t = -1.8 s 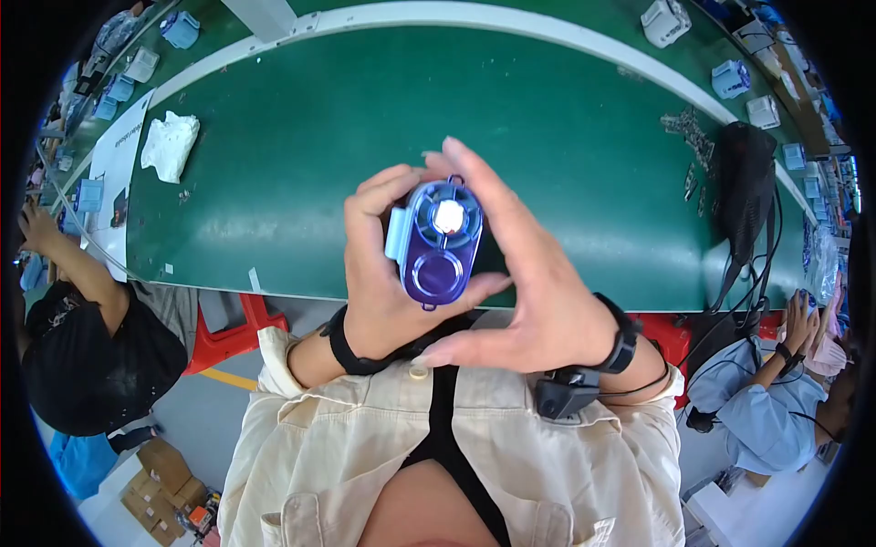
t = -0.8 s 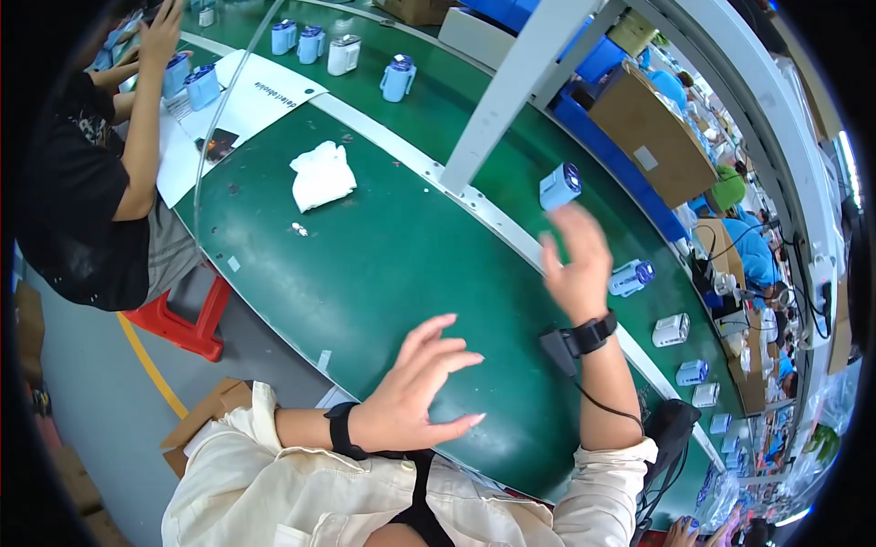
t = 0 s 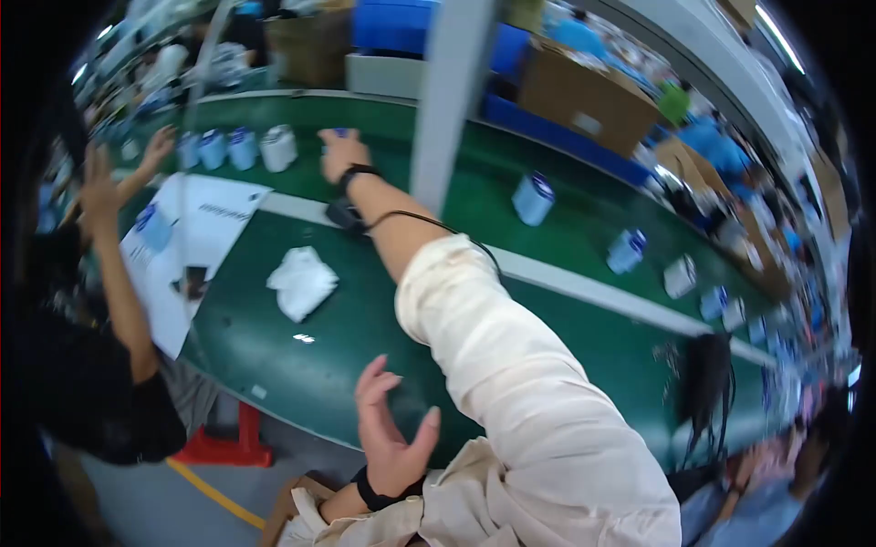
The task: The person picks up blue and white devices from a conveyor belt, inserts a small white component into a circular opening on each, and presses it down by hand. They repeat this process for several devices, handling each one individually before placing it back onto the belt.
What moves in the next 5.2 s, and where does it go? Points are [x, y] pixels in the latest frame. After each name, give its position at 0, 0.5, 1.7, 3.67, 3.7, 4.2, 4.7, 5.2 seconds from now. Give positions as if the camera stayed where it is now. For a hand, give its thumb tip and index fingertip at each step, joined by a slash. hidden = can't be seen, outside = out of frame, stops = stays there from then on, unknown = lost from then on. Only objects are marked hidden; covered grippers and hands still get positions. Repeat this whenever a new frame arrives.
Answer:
light blue device with purple top: [338, 139] [382, 343] [559, 440] [559, 443] [559, 443] [553, 437] [562, 440] [559, 439]
left hand: [434, 415]/[399, 379] [409, 402]/[357, 353] [552, 458]/[564, 415] [551, 449]/[571, 424] [551, 449]/[571, 423] [547, 449]/[560, 414] [550, 446]/[571, 422] [548, 447]/[568, 415]
right hand: [327, 156]/[323, 134] [399, 366]/[331, 317] [587, 459]/[603, 447] [587, 438]/[590, 436] stops

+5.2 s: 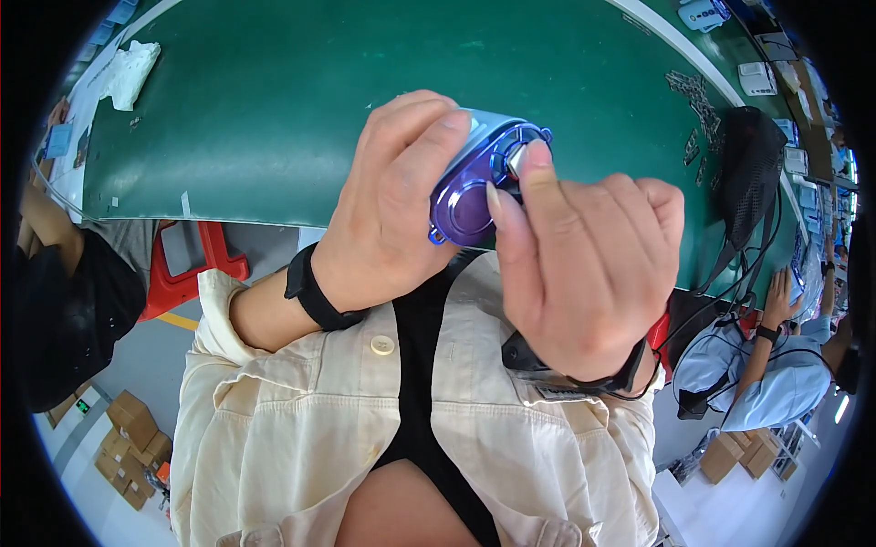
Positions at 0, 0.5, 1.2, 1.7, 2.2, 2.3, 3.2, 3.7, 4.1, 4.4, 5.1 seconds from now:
light blue device with purple top: [482, 178] [479, 181] [463, 225] [475, 186] [469, 209] [469, 208] [472, 205] outside outside outside outside
small white square component: [517, 160] [520, 160] [508, 239] [484, 226] [472, 234] [470, 236] [449, 250] hidden hidden hidden hidden
left hand: [475, 196]/[468, 111] [488, 228]/[476, 122] [449, 301]/[462, 146] [494, 260]/[476, 80] [486, 262]/[484, 102] [487, 260]/[486, 104] [485, 267]/[491, 112] [419, 217]/[313, 54] [348, 157]/[246, 68] [349, 164]/[262, 69] [337, 175]/[269, 88]
right hand: [530, 187]/[531, 159] [534, 163]/[521, 93] [538, 239]/[466, 112] [481, 243]/[504, 109] [440, 258]/[466, 125] [438, 252]/[469, 125] [458, 253]/[477, 116] outside outside unknown

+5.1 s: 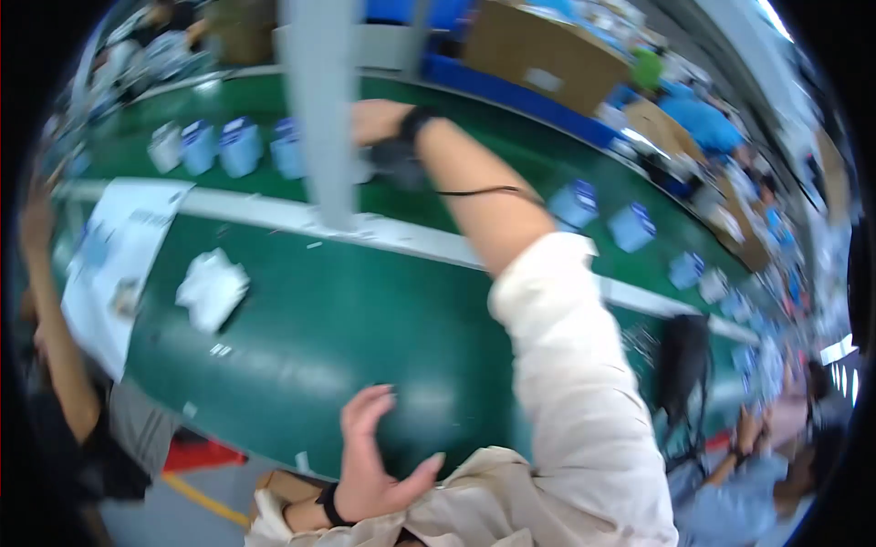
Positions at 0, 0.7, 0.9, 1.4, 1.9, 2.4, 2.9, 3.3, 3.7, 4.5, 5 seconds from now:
white device with silver top: [360, 159] [437, 493] [484, 449] [495, 445] [495, 444] [490, 431] [502, 448] [504, 452] [511, 455] stops
small white square component: hidden hidden hidden [506, 439] [531, 447] [528, 430] [523, 441] [522, 442] [524, 447] [526, 443] [520, 447]
left hand: [433, 459]/[387, 400] [453, 485]/[419, 398] [488, 473]/[457, 396] [504, 452]/[486, 415] [502, 449]/[480, 414] [493, 443]/[474, 412] [510, 459]/[492, 418] [505, 489]/[507, 415] [515, 482]/[516, 423] stops
right hand: [347, 159]/[334, 130] [461, 535]/[400, 506] [515, 478]/[505, 444] [541, 454]/[550, 438] [536, 447]/[539, 440] [531, 443]/[534, 430] [526, 445]/[531, 434] [530, 442]/[528, 436] [542, 445]/[539, 436] [537, 446]/[530, 429] [535, 452]/[525, 434]

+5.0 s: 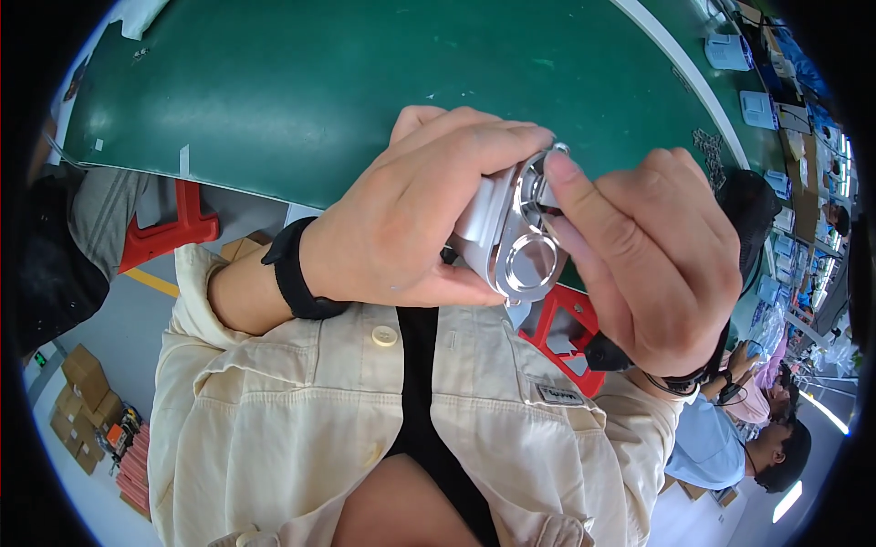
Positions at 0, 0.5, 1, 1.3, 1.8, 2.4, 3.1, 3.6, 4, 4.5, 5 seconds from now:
white device with silver top: [512, 226] [520, 223] [525, 222] [539, 224] [522, 217] [515, 220] [500, 215] [620, 42] outside [713, 32] [713, 32]
light blue device with purple top: hidden hidden hidden hidden hidden hidden hidden hidden hidden outside [521, 213]
left hand: [500, 274]/[545, 140] [497, 271]/[548, 141] [505, 263]/[547, 137] [511, 260]/[551, 142] [502, 253]/[549, 144] [510, 256]/[558, 153] [492, 261]/[534, 143] [502, 266]/[463, 51] [495, 257]/[463, 62] [489, 227]/[413, 29] [513, 249]/[527, 88]
right hand: [567, 223]/[569, 160] [578, 215]/[575, 164] [577, 208]/[571, 160] [582, 222]/[575, 172] [600, 221]/[580, 137] [543, 192]/[522, 116] [549, 224]/[525, 105] [575, 114]/outside outside outside [582, 292]/[616, 204]

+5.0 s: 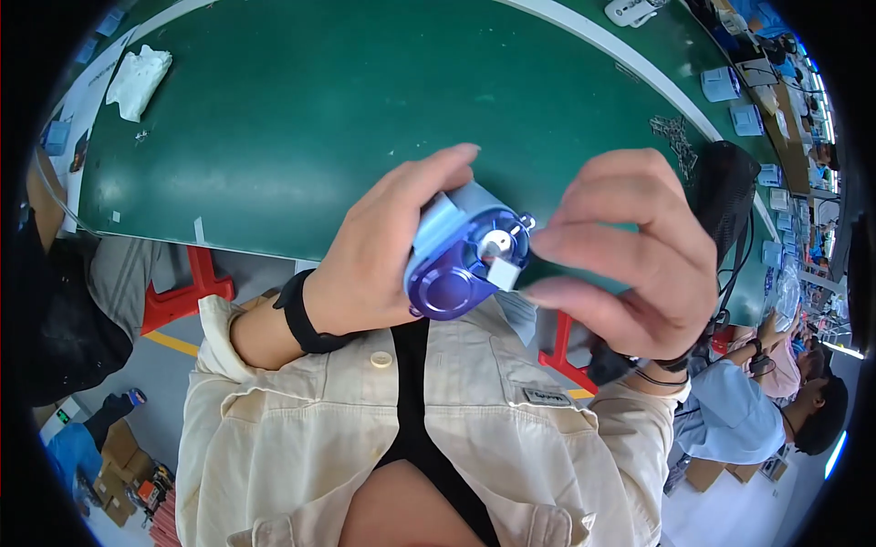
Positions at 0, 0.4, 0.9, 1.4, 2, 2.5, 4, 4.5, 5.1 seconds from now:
light blue device with purple top: [463, 252] [472, 256] [471, 231] [468, 224] [470, 219] [464, 227] outside outside outside
light blue device with purple top: outside outside outside outside outside outside outside outside [302, 257]
small white square component: [502, 273] [510, 280] [511, 215] [510, 202] [502, 192] [498, 202] hidden hidden hidden
left hand: [485, 280]/[463, 138] [477, 265]/[474, 175] [455, 233]/[451, 161] [463, 228]/[439, 153] [454, 214]/[429, 150] [468, 245]/[444, 159] [440, 263]/[371, 132] [404, 256]/[360, 138] [354, 281]/[319, 112]
right hand: [538, 307]/[537, 227] [522, 308]/[528, 267] [522, 226]/[524, 203] [523, 217]/[524, 184] [520, 222]/[505, 185] [514, 224]/[501, 149] outside outside [374, 313]/[302, 278]

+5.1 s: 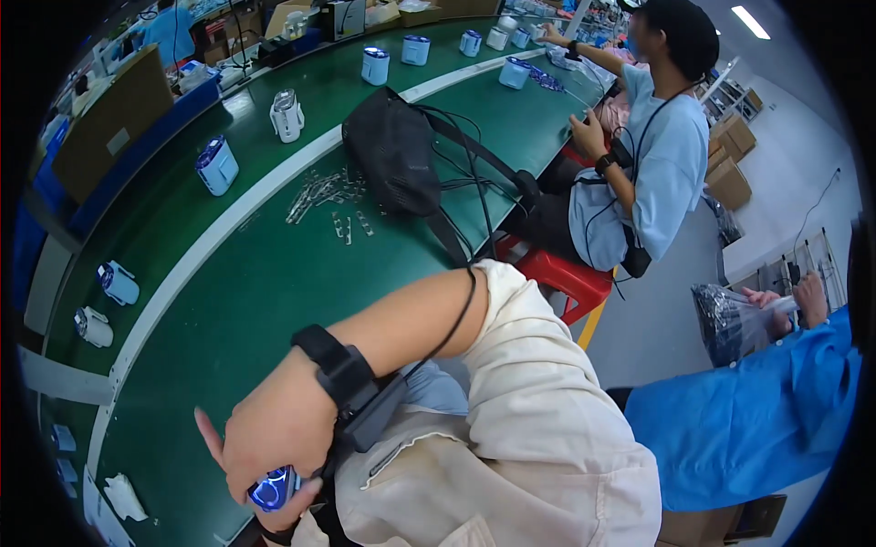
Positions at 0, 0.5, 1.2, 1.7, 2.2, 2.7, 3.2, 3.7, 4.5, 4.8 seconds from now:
light blue device with purple top: [274, 488] [263, 431] [277, 437] [249, 451] [254, 476] [294, 535] [304, 540] [325, 541] [272, 508] [282, 508]
small white square component: hidden [305, 392] [315, 389] [303, 420] [292, 453] [282, 488] [350, 441] hidden hidden [289, 470]
left hand: [298, 473]/[198, 419] [286, 428]/[209, 412] [298, 436]/[225, 414] [271, 442]/[218, 426] [279, 465]/[217, 453] [333, 520]/[244, 522] [326, 512]/[249, 531] [335, 517]/[268, 537] [293, 494]/[229, 498] [330, 498]/[238, 496]
right hand: [301, 478]/[255, 494] [269, 425]/[250, 408] [258, 424]/[244, 416] [232, 426]/[228, 417] [242, 469]/[228, 462] [263, 527]/[239, 521] [280, 531]/[238, 522] [297, 546]/[257, 536] [247, 513]/[234, 507] [257, 486]/[237, 488]

